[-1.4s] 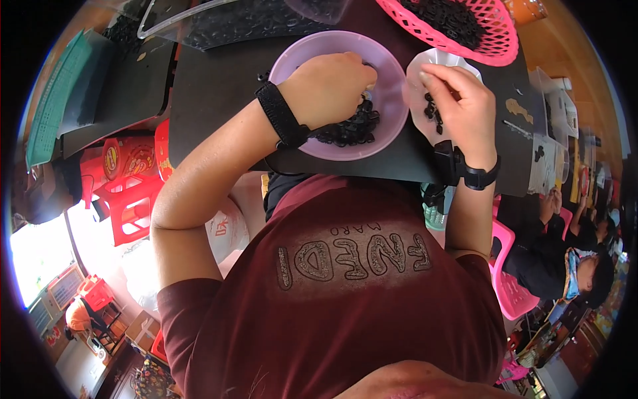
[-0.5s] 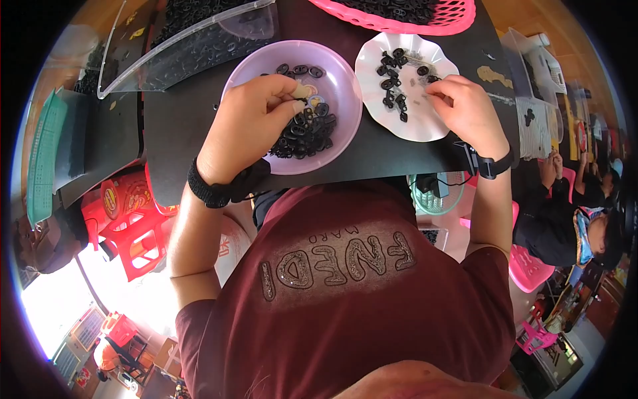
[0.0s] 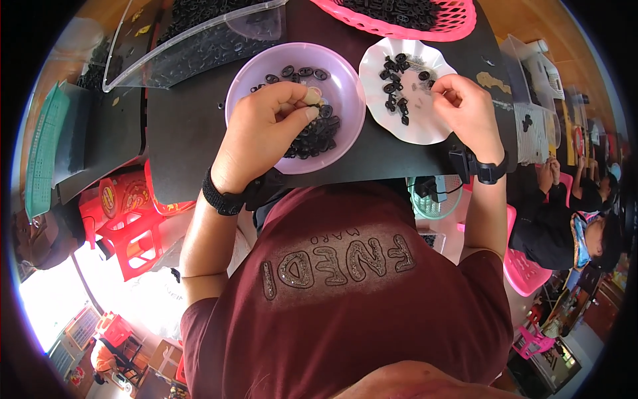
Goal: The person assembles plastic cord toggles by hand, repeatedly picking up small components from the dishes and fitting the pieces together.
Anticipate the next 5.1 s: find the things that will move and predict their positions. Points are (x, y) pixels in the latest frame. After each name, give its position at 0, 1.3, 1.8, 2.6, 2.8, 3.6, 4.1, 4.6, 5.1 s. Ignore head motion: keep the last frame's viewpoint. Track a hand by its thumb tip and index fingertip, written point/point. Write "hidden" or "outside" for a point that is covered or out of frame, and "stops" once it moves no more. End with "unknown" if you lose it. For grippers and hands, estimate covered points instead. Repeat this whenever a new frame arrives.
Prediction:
black plastic toggle plunger: (317, 106) (335, 90) (323, 88) (319, 93) (320, 96) (318, 89) (326, 99) (325, 99) (379, 59)
small metal spring: hidden hidden (328, 95) (320, 100) (320, 105) (320, 96) hidden hidden hidden
left hand: (311, 112)/(312, 99) (325, 96)/(327, 85) (312, 92)/(317, 81) (304, 97)/(307, 83) (307, 100)/(310, 86) (305, 92)/(310, 81) (310, 103)/(314, 91) (310, 95)/(317, 90) (320, 94)/(325, 86)
right hand: (437, 98)/(437, 90) (397, 97)/(391, 94) (338, 95)/(327, 98) (332, 95)/(320, 100) (332, 98)/(320, 103) (332, 97)/(322, 96) (336, 99)/(324, 100) (334, 106)/(323, 92) (398, 52)/(378, 47)

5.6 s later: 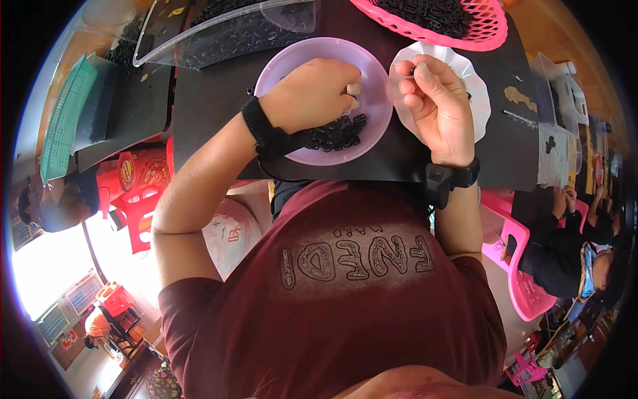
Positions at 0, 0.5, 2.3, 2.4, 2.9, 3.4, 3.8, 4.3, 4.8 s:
black plastic toggle plunger: (413, 71) hidden (353, 73) (349, 75) (343, 74) (341, 77) (339, 76) (340, 75) (343, 81)
black oval toggle housing: hidden (355, 69) (352, 92) (353, 92) (348, 91) (347, 91) (345, 88) (344, 86) (347, 91)
left hand: (351, 102)/(353, 90) (345, 70)/(353, 62) (339, 92)/(339, 82) (337, 92)/(338, 81) (336, 91)/(335, 83) (334, 94)/(333, 82) (333, 90)/(332, 79) (326, 86)/(328, 78) (331, 91)/(332, 79)
right hand: (428, 70)/(414, 55) (367, 87)/(362, 80) (366, 76)/(356, 65) (363, 79)/(353, 68) (357, 81)/(346, 72) (357, 81)/(346, 71) (353, 82)/(345, 69) (347, 100)/(339, 67) (350, 104)/(343, 70)

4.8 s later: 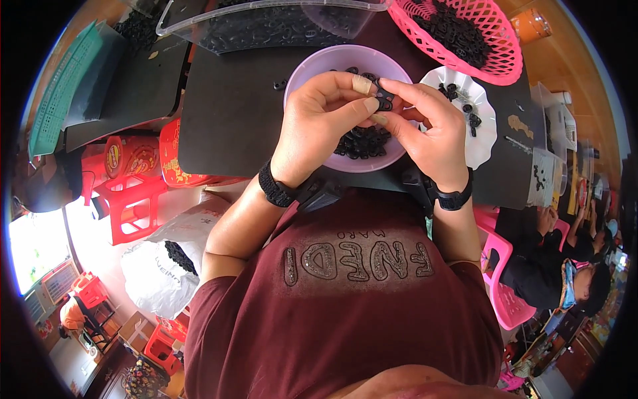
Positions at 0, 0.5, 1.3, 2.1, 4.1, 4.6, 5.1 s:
left hand: (369, 100)/(370, 88) (375, 108)/(371, 98) (361, 98)/(364, 91) (375, 117)/(374, 113) (378, 111)/(380, 107) stops
right hand: (383, 115)/(385, 82) (386, 121)/(388, 94) (489, 61)/(495, 46) (468, 127)/(464, 124) (401, 119)/(406, 105) stops

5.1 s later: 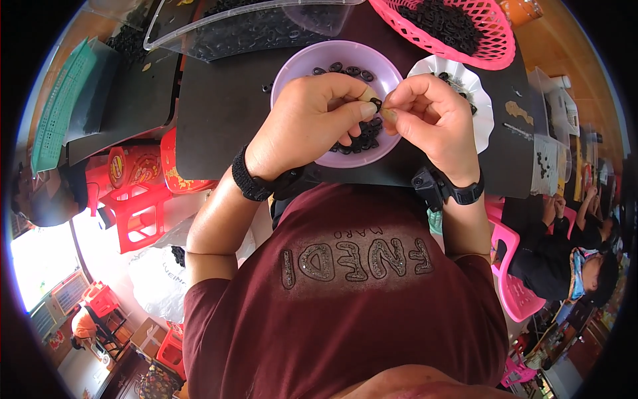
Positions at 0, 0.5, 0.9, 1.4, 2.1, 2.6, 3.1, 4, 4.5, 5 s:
black plastic toggle plunger: (376, 104) (371, 107) (370, 99) (402, 130) (420, 85) hidden hidden (388, 88) (372, 91) (365, 100)
black oval toggle housing: hidden hidden hidden hidden hidden (341, 81) (333, 94) (361, 105) (368, 109) (368, 110)
left hand: (369, 108)/(370, 102) (362, 111)/(364, 100) (366, 100)/(368, 106) (396, 123)/(398, 136) (364, 83)/(362, 78) (332, 80)/(335, 73) (321, 94)/(325, 82) (351, 108)/(354, 94) (357, 114)/(353, 102) (356, 113)/(351, 103)
right hand: (391, 115)/(393, 100) (386, 116)/(386, 106) (393, 106)/(385, 91) (412, 114)/(397, 110) (441, 90)/(430, 79) (415, 86)/(409, 83) (361, 103)/(352, 93) (397, 92)/(390, 81) (380, 97)/(376, 85) (376, 102)/(370, 93)

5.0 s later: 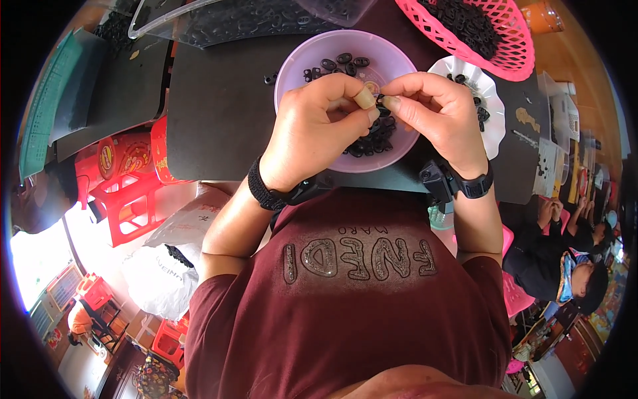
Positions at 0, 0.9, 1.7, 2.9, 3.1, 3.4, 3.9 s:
black plastic toggle plunger: (381, 100) (380, 101) (504, 34) hidden hidden hidden hidden
black oval toggle housing: (383, 111) (384, 108) (508, 39) hidden hidden hidden hidden
black plastic toggle plunger: hidden hidden hidden hidden hidden (375, 102) (379, 117)
left hand: (370, 114)/(366, 103) (371, 111)/(362, 99) (344, 80)/(343, 67) (369, 104)/(368, 96) (374, 106)/(374, 94) (369, 105)/(375, 92) (372, 124)/(377, 106)
right hand: (393, 104)/(386, 92) (384, 123)/(379, 92) (501, 52)/(515, 24) (483, 115)/(484, 103) (480, 125)/(477, 117) (489, 128)/(488, 122) (480, 129)/(477, 124)

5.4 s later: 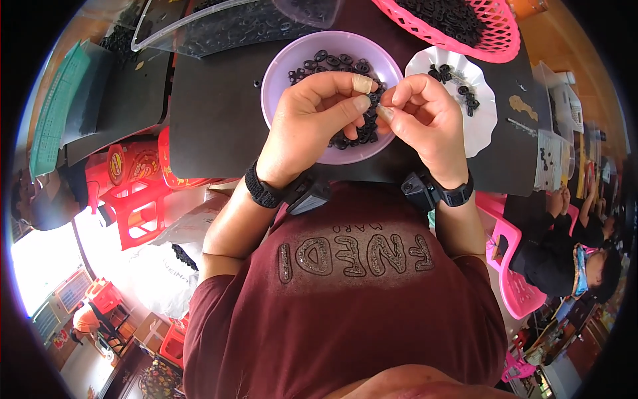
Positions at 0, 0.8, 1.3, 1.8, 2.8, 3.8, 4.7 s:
black plastic toggle plunger: (374, 98) (369, 106) (370, 111) (372, 94) (375, 91) (364, 83) (365, 89)
left hand: (362, 100)/(371, 85) (361, 105)/(369, 94) (361, 108)/(370, 99) (358, 90)/(359, 77) (353, 107)/(357, 96) (351, 102)/(350, 91) (354, 104)/(351, 92)
right hand: (387, 113)/(396, 102) (382, 121)/(387, 105) (380, 122)/(382, 106) (374, 104)/(369, 82) (388, 93)/(380, 82) (375, 88)/(372, 79) (375, 92)/(372, 81)

